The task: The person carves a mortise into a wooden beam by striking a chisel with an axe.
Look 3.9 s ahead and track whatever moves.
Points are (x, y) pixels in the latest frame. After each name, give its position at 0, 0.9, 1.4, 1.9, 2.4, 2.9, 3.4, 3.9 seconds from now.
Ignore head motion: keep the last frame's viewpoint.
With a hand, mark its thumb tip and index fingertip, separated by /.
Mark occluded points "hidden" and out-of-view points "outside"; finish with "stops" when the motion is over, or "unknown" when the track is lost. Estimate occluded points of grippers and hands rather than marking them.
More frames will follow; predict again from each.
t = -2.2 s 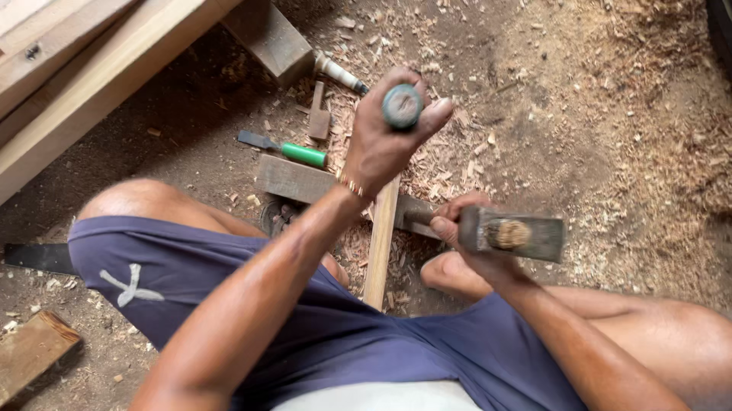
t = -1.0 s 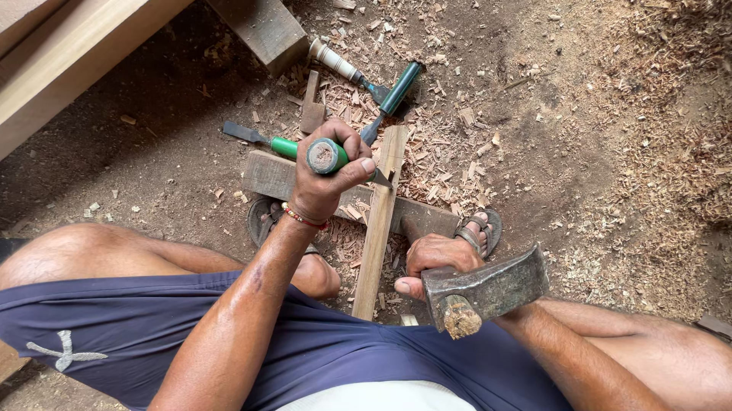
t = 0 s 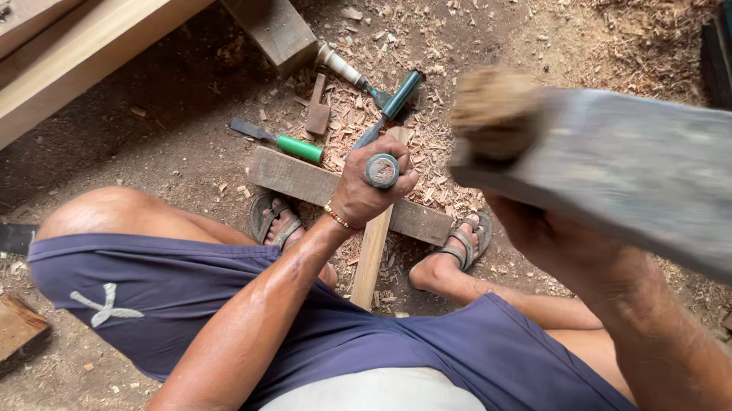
green-handled mortise chisel with metal ring: (382, 172) (391, 173) (397, 178) (396, 171) (394, 161) (382, 134) (385, 149) (396, 166)
axe with wooden handle: (595, 171) (532, 141) (559, 224) (494, 239) (506, 303) (498, 280) (489, 293) (511, 270)
left hand: (417, 178)/(403, 172) (421, 178)/(414, 169) (433, 201)/(428, 156) (433, 211)/(431, 170) (446, 180)/(424, 164) (425, 146)/(408, 135) (425, 160)/(408, 148) (429, 176)/(420, 164)
right hand: (489, 190)/(486, 167) (471, 180)/(476, 178) (473, 207)/(483, 201) (452, 214)/(467, 217) (419, 265)/(436, 268) (422, 265)/(437, 266) (413, 280)/(429, 272) (435, 250)/(437, 256)

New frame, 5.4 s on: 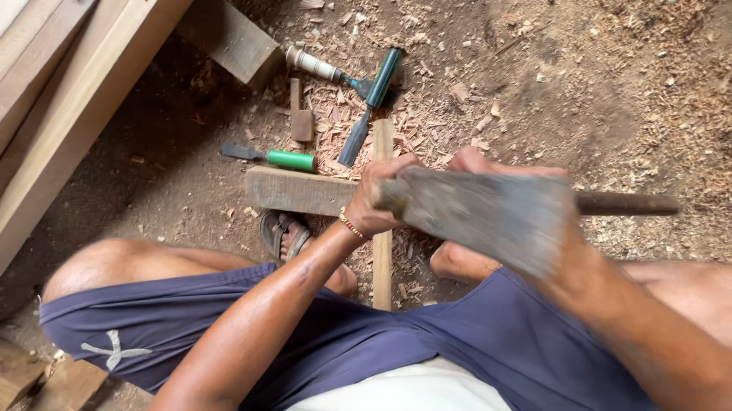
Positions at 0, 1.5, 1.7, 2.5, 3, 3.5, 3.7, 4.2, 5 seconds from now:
green-handled mortise chisel with metal ring: hidden (376, 166) (395, 186) (396, 189) (397, 191) (403, 192) (340, 144) (361, 144) (359, 152)
axe with wooden handle: (486, 215) (525, 254) (580, 219) (480, 223) (483, 221) (496, 294) (503, 293) (482, 302) (480, 289)
left hand: (423, 209)/(413, 185) (413, 171)/(399, 162) (423, 191)/(413, 177) (427, 204)/(419, 193) (425, 222)/(416, 199) (435, 197)/(420, 187) (398, 146)/(372, 144) (410, 147)/(387, 138) (403, 162)/(384, 154)
right hand: (436, 235)/(461, 194) (439, 254)/(455, 247) (480, 220)/(500, 208) (412, 243)/(432, 196) (431, 214)/(453, 193) (419, 305)/(430, 282) (422, 300)/(439, 282) (408, 316)/(421, 298) (402, 302)/(426, 286)

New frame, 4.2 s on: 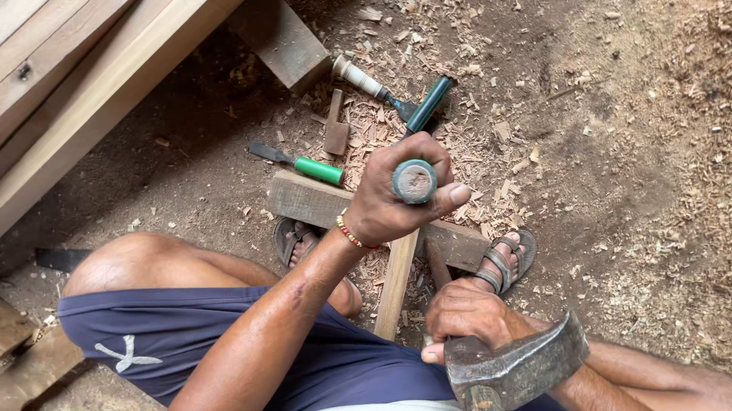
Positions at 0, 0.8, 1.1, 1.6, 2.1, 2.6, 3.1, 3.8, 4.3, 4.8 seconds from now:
green-handled mortise chisel with metal ring: (413, 183) (407, 187) (409, 194) (415, 214) hidden hidden hidden (433, 184) (432, 231) (422, 188)
axe with wooden handle: (509, 363) (508, 349) (506, 347) (600, 328) (463, 242) (515, 242) (553, 312) (553, 326) (559, 304) (567, 300)
left hand: (463, 196)/(441, 182) (451, 205)/(432, 193) (452, 217)/(429, 203) (435, 241)/(434, 215) (460, 232)/(458, 212) (464, 229)/(461, 193) (460, 224)/(458, 196) (460, 205)/(466, 175) (451, 248)/(463, 239) (462, 200)/(452, 185)
right hand: (428, 361)/(444, 344) (425, 344)/(451, 332) (426, 350)/(452, 331) (474, 252)/(491, 233) (472, 224)/(480, 211) (492, 226)/(509, 228) (501, 241)/(505, 240) (464, 333)/(472, 313) (479, 306)/(480, 292) (486, 299)/(487, 290)

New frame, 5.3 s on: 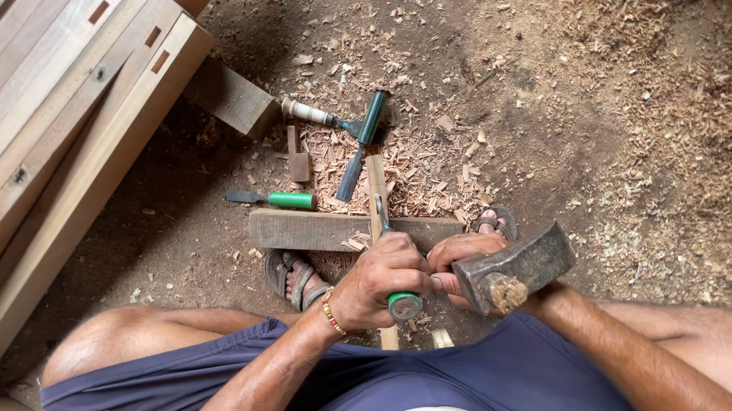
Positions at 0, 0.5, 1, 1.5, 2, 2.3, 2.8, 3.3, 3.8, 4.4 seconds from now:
green-handled mortise chisel with metal ring: (395, 268) (385, 254) (387, 255) (381, 254) (387, 259) (387, 260) (395, 231) (389, 222) (400, 231) (389, 221)
axe with wooden handle: (511, 268) (511, 271) (509, 273) (514, 285) (461, 311) (482, 314) (602, 304) (694, 276) (654, 288) (667, 311)
left hand: (422, 307)/(431, 291) (414, 296)/(414, 276) (410, 304)/(418, 284) (404, 293)/(407, 269) (407, 307)/(410, 271) (415, 291)/(414, 259) (403, 260)/(417, 237) (399, 252)/(408, 239) (403, 255)/(418, 239) (399, 247)/(410, 229)
right hand: (437, 289)/(439, 275) (432, 286)/(438, 276) (433, 289)/(440, 277) (430, 292)/(444, 282) (450, 291)/(451, 263) (437, 281)/(455, 259) (472, 267)/(492, 239) (522, 273)/(533, 247) (609, 252)/(564, 223) (503, 250)/(500, 235)

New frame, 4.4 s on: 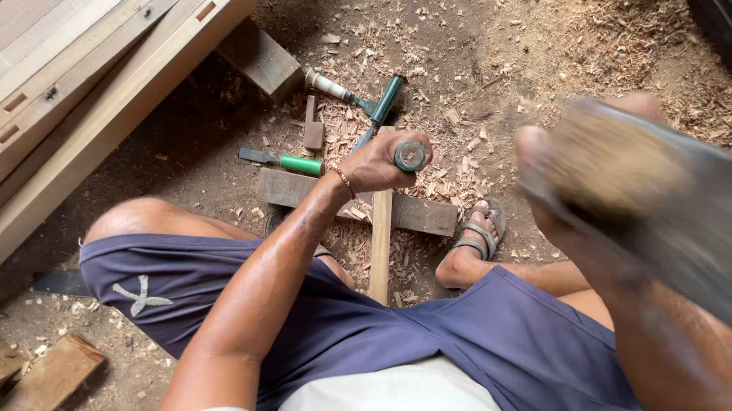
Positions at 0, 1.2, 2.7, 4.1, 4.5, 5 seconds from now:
green-handled mortise chisel with metal ring: (408, 158) (412, 150) (396, 143) (402, 202) (400, 205) (399, 207)
axe with wooden handle: (640, 200) (508, 133) (493, 235) (505, 237) stops
left hand: (414, 183)/(426, 166) (418, 174)/(426, 161) (413, 159)/(415, 144) (425, 230)/(424, 209) (421, 236)/(418, 213) (422, 238)/(416, 216)
right hand: (511, 165)/(509, 153) (465, 166)/(465, 146) (425, 228)/(434, 219) (426, 228)/(435, 223) (426, 231)/(433, 224) (425, 236)/(430, 228)

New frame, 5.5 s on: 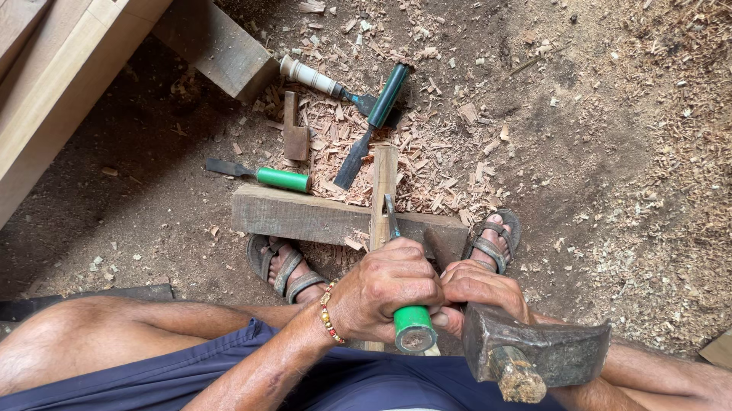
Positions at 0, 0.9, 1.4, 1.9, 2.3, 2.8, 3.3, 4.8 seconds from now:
green-handled mortise chisel with metal ring: (405, 288) (404, 283) (422, 286) (407, 288) (408, 286) (408, 278) (399, 256) (399, 228)
axe with wooden handle: (532, 346) (544, 331) (552, 340) (555, 373) (502, 379) (481, 365) (522, 326) (521, 260)
left hand: (437, 334)/(431, 308) (432, 327)/(430, 298) (446, 318)/(456, 296) (426, 333)/(433, 308) (427, 335)/(432, 305) (433, 318)/(430, 285) (430, 285)/(444, 263) (415, 249)/(412, 244)
right hand: (432, 322)/(440, 301) (439, 299)/(451, 289) (445, 315)/(451, 293) (448, 306)/(464, 293) (478, 333)/(495, 329) (464, 327)/(472, 288) (466, 309)/(490, 287) (487, 289)/(497, 277)

